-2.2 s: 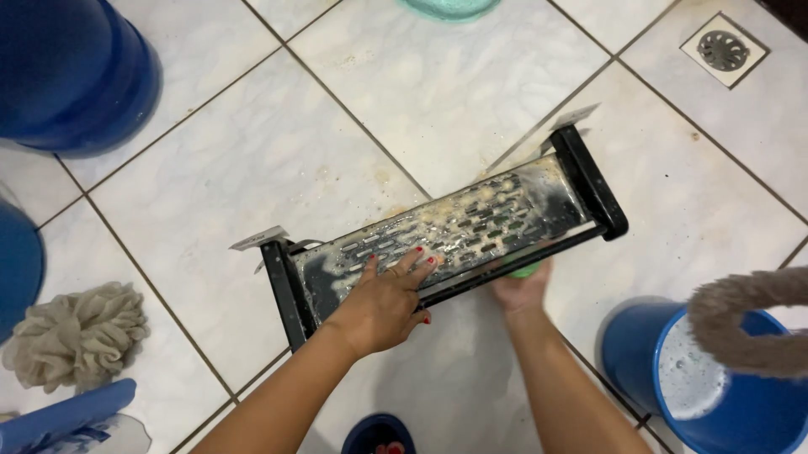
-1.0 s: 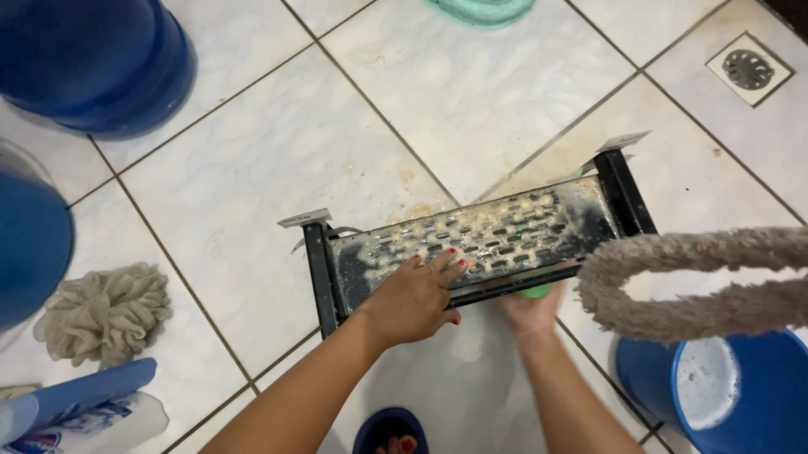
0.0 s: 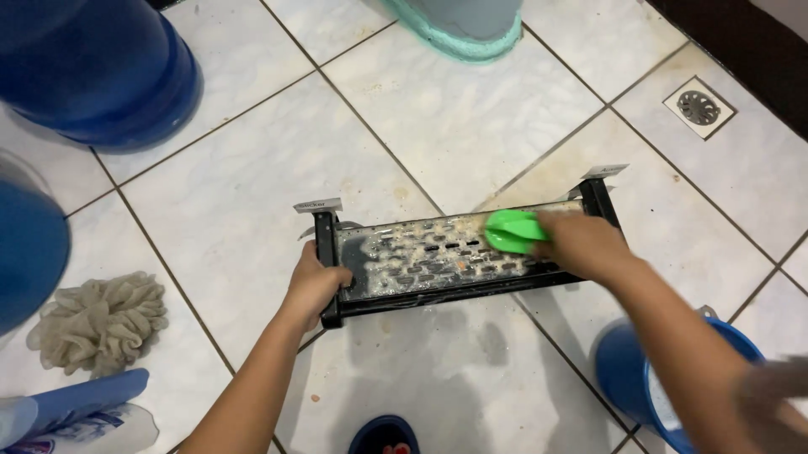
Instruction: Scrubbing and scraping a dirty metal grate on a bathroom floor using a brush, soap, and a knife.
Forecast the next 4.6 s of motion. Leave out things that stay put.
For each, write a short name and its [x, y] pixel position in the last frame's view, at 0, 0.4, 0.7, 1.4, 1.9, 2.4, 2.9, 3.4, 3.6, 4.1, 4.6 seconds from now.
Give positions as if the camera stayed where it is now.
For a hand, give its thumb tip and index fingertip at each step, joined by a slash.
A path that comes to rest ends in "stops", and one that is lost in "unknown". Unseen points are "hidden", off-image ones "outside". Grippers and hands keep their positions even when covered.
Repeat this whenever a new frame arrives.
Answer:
black metal rack with slotted grate: [461, 251] [468, 258] [485, 247] [486, 256] [474, 228] [492, 234] [488, 231] [537, 237] [554, 251] stops
green scrub brush: [524, 233] [508, 229] [436, 243] [543, 216] [647, 243] [581, 261] [567, 286] [680, 349] [716, 348] [673, 296] [693, 270]
cleaver with black handle: [707, 313] [707, 313] [707, 313] [707, 313] [707, 313] [707, 313] [707, 313] [707, 313] [707, 313] [747, 384] [802, 352]
left hand: [348, 274]/[332, 248] [354, 282]/[343, 254] [368, 285]/[359, 259] [372, 267]/[369, 256] [358, 248]/[351, 259] [370, 256]/[371, 265] [371, 252]/[365, 251] [442, 260]/[423, 228] [660, 341]/[637, 307] [705, 276]/[694, 273] [731, 255]/[706, 243]
right hand: [537, 253]/[540, 225] [502, 230]/[515, 222] [415, 265]/[449, 248] [528, 237]/[560, 232] [637, 235]/[659, 243] [565, 265]/[586, 270] [556, 302]/[574, 295] [681, 346]/[669, 343] [722, 386]/[705, 337] [788, 448]/outside outside

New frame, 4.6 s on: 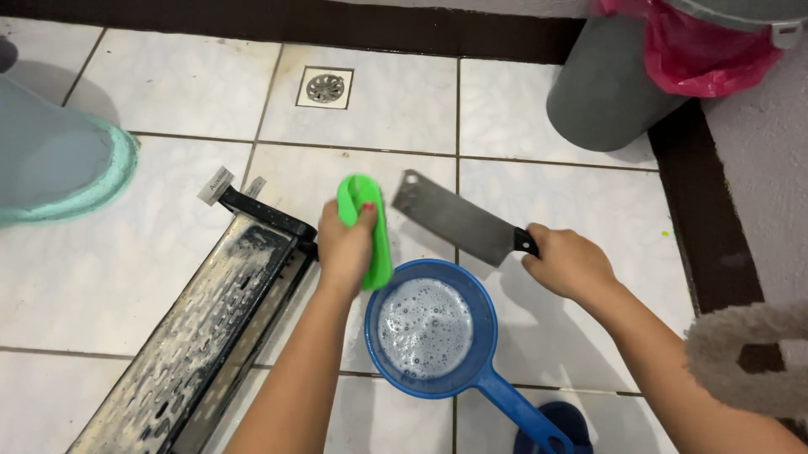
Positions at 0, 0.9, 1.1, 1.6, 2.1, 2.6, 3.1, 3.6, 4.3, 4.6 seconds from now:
green scrub brush: [365, 232] [340, 235] [331, 232] [347, 243] [381, 259] [436, 255] [400, 235] [386, 210] [404, 166] [428, 192]
cleaver with black handle: [470, 226] [439, 238] [437, 239] [437, 245] [570, 266] [514, 302] [678, 31] outside outside hidden
left hand: [370, 205]/[359, 205] [335, 208]/[315, 217] [323, 204]/[309, 216] [336, 209]/[326, 217] [373, 230]/[382, 231] [421, 221]/[428, 229] [383, 200]/[393, 205] [367, 175]/[377, 182] [388, 127]/[396, 138] [400, 161]/[418, 165]
right hand: [530, 258]/[536, 249] [503, 281]/[505, 273] [504, 276]/[507, 267] [512, 279]/[507, 269] [581, 334]/[587, 334] [553, 368]/[569, 369] [725, 108]/[752, 68] outside outside [470, 174]/[451, 159]

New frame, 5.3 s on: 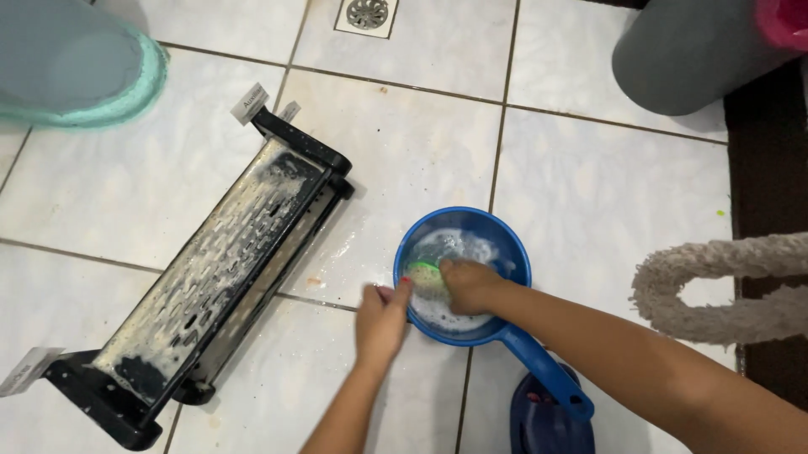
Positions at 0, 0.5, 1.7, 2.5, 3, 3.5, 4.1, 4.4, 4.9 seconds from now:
green scrub brush: [429, 276] [424, 266] [464, 210] [468, 204] [492, 225] [416, 167] [525, 150] [515, 111] [480, 146]
blue plastic water dipper: [462, 276] [450, 276] [457, 218] [445, 187] [412, 123] [397, 109] [442, 138] [454, 171] [451, 195]
left hand: [407, 281]/[394, 299] [505, 334]/[507, 329] [447, 307]/[437, 294] [446, 274]/[438, 262] [424, 240]/[410, 237] [356, 198]/[410, 220] [449, 261]/[440, 259] [500, 229]/[465, 185] [454, 246]/[459, 196]
right hand: [452, 297]/[447, 267] [442, 302]/[433, 276] [463, 243]/[475, 203] [449, 191]/[455, 199] [482, 215]/[489, 225] [400, 200]/[439, 182] [500, 162]/[521, 141] [488, 151]/[506, 120] [451, 170]/[490, 167]

